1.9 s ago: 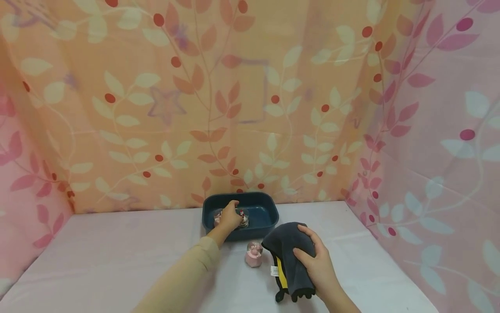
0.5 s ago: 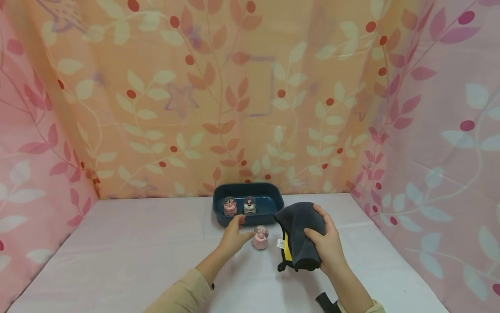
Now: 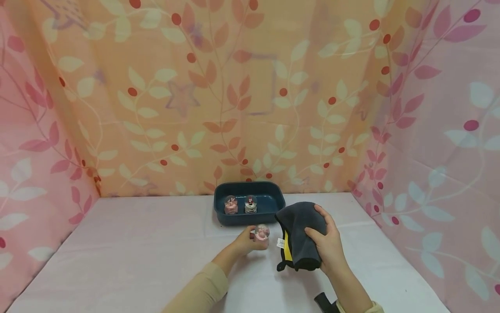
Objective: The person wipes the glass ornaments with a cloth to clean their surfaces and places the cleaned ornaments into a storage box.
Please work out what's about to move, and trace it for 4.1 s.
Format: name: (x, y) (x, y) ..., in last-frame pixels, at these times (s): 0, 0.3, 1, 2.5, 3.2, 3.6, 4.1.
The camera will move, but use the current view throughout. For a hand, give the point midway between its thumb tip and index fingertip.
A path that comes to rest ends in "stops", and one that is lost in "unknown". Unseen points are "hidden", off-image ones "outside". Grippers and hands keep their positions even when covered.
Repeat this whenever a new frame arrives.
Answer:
dark gray and yellow cloth: (299, 233) (299, 233) (297, 232) (283, 225) (261, 223) (270, 225) (275, 229)
left hand: (260, 238) (262, 241) (261, 243) (268, 243) (261, 247) (262, 250) (262, 243)
right hand: (311, 218) (310, 217) (308, 218) (286, 216) (260, 226) (269, 213) (277, 210)

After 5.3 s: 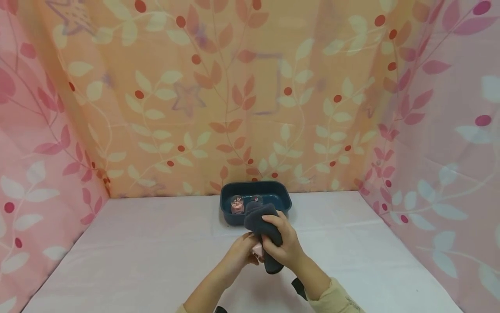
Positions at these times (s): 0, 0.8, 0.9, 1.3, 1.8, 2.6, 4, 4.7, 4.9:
dark gray and yellow cloth: (266, 230) (278, 227) (278, 227) (283, 225) (264, 224) (275, 221) (268, 233) (275, 226) (276, 227)
glass snow globe with pale pink faceted base: (259, 249) (263, 244) (263, 244) (258, 235) (256, 245) (260, 238) (253, 243) (258, 244) (261, 247)
left hand: (263, 242) (262, 244) (263, 242) (258, 233) (255, 234) (258, 236) (256, 236) (259, 241) (262, 245)
right hand: (262, 227) (276, 210) (278, 211) (287, 212) (262, 232) (281, 209) (266, 228) (278, 213) (279, 211)

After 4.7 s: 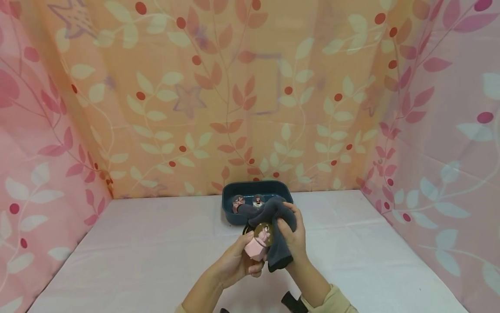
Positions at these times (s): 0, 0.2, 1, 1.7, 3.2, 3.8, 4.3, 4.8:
glass snow globe with pale pink faceted base: (259, 243) (263, 246) (252, 232) stops
left hand: (260, 240) (263, 244) (257, 231) (255, 225) (255, 232) (257, 228) (254, 227) (254, 224)
right hand: (279, 212) (281, 210) (273, 221) (280, 219) (266, 220) (269, 221) (280, 210) (283, 213)

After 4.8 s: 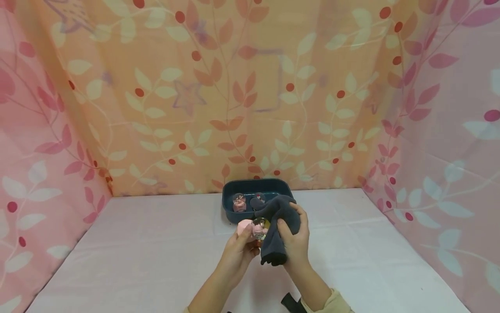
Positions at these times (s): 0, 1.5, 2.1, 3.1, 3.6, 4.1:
dark gray and yellow cloth: (277, 223) (263, 236) (270, 230) (263, 237) (263, 236) (269, 232)
glass snow globe with pale pink faceted base: (254, 229) (249, 251) (254, 245) (246, 247) (248, 247) (252, 244)
left hand: (254, 224) (249, 237) (255, 238) (250, 229) (250, 231) (253, 235)
right hand: (284, 213) (257, 228) (271, 216) (262, 230) (260, 228) (266, 220)

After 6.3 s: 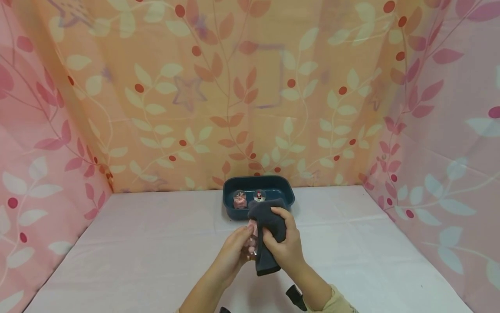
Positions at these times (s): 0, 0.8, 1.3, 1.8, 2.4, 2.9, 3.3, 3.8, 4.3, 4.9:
dark gray and yellow cloth: (268, 231) (274, 227) (282, 223) (280, 226) (265, 232) (272, 226) (276, 224) (280, 223) (266, 234) (271, 228)
right hand: (267, 221) (277, 213) (289, 208) (285, 213) (263, 223) (273, 212) (280, 210) (288, 209) (265, 224) (273, 218)

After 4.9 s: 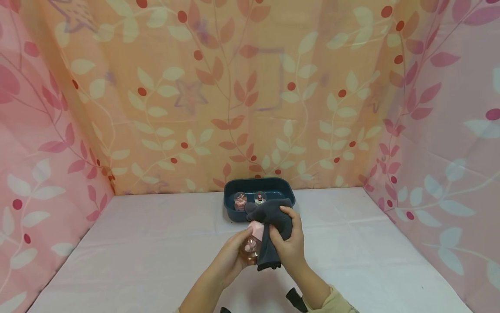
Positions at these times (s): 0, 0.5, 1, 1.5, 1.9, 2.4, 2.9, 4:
dark gray and yellow cloth: (272, 229) (281, 220) (272, 229) (265, 232) (270, 226) (278, 225) (265, 232) (280, 233)
glass snow globe with pale pink faceted base: (253, 242) (252, 239) (250, 237) (247, 239) (250, 238) (253, 235) (243, 232) (251, 220)
left hand: (258, 232) (252, 237) (248, 232) (246, 233) (250, 230) (254, 228) (249, 233) (251, 217)
right hand: (274, 219) (289, 208) (276, 219) (265, 222) (273, 215) (283, 210) (262, 218) (281, 216)

